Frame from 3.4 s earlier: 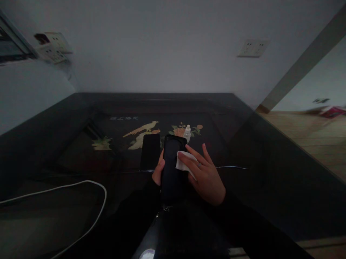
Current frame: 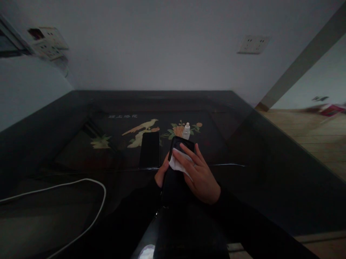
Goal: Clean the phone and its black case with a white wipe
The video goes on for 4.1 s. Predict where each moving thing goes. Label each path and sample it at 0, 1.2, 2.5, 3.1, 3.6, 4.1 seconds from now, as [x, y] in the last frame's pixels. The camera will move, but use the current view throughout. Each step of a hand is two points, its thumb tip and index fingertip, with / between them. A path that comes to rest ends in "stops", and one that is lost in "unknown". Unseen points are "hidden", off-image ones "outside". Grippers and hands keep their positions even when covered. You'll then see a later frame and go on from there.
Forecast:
white wipe: [178, 161] [180, 163] [176, 158] [177, 156] [182, 152] [198, 150]
right hand: [186, 169]/[174, 152] [188, 170]/[174, 157] [185, 170]/[174, 153] [185, 169]/[174, 151] [188, 163]/[180, 145] [204, 149]/[195, 141]

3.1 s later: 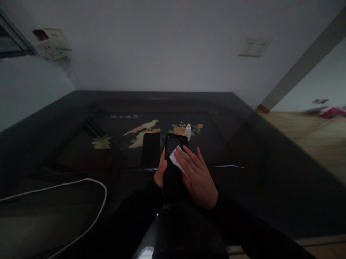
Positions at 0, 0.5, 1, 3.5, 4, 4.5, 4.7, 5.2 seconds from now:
black phone case: [175, 167] [178, 170] [175, 169] [172, 170] [171, 168] [170, 166] [167, 168] [170, 166]
white wipe: [177, 158] [182, 153] [198, 152] [163, 181] [167, 169] [165, 168] [158, 190] [159, 191]
right hand: [185, 170]/[174, 153] [188, 165]/[180, 147] [204, 151]/[196, 143] [173, 189]/[159, 186] [174, 181]/[162, 171] [172, 179]/[158, 171] [169, 202]/[153, 196] [170, 200]/[155, 197]

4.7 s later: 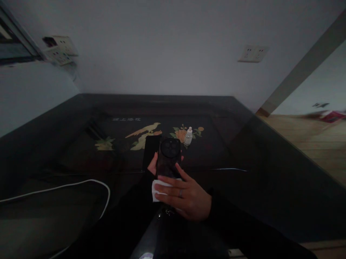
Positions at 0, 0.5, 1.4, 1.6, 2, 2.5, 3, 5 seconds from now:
black phone case: [169, 170] [172, 168] [168, 163] [167, 163] [163, 160] [168, 162] [170, 165] [170, 165]
white wipe: [161, 191] [161, 192] [172, 181] [176, 175] [179, 184] [170, 185] [180, 167] [174, 170]
right hand: [171, 202]/[155, 197] [172, 201]/[158, 197] [182, 193]/[167, 189] [187, 184]/[171, 178] [191, 194]/[175, 189] [180, 197]/[165, 190] [189, 178]/[174, 170] [185, 181]/[169, 176]

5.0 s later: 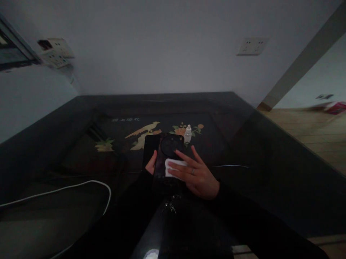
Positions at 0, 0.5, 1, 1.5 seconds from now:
white wipe: [174, 168] [178, 169] [177, 181] [167, 181]
right hand: [185, 179]/[168, 174] [188, 181]/[170, 176] [190, 191]/[173, 186] [179, 190]/[163, 185]

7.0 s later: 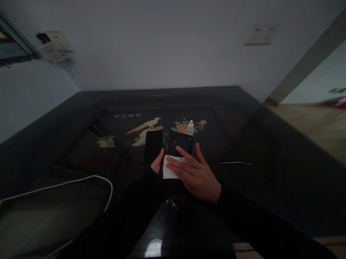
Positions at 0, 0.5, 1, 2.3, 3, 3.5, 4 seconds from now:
black phone case: [177, 163] [177, 164] [175, 162] [169, 160] [173, 165] [179, 171] [178, 165]
white wipe: [172, 167] [166, 178] [167, 179] [182, 167] [195, 153] [195, 151] [176, 169]
left hand: [163, 150]/[182, 149] [162, 160]/[172, 155] [162, 152]/[179, 153] [158, 145]/[182, 149] [162, 147]/[182, 149] [171, 155]/[188, 156] [166, 151]/[181, 148]
right hand: [180, 179]/[166, 170] [176, 183]/[162, 174] [177, 185]/[163, 178] [194, 175]/[175, 168] [205, 163]/[190, 149] [204, 160]/[190, 145] [188, 176]/[172, 168]

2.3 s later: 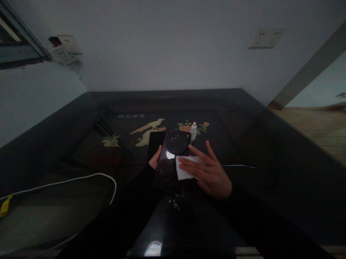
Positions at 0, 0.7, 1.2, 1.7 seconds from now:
black phone case: [172, 160] [176, 165] [182, 172] [181, 166]
white wipe: [185, 168] [199, 154] [198, 152] [180, 170]
left hand: [162, 146]/[186, 150] [166, 148]/[185, 150] [174, 156]/[191, 157] [169, 152]/[184, 149]
right hand: [197, 176]/[179, 169] [208, 164]/[193, 150] [207, 162]/[194, 146] [192, 177]/[175, 168]

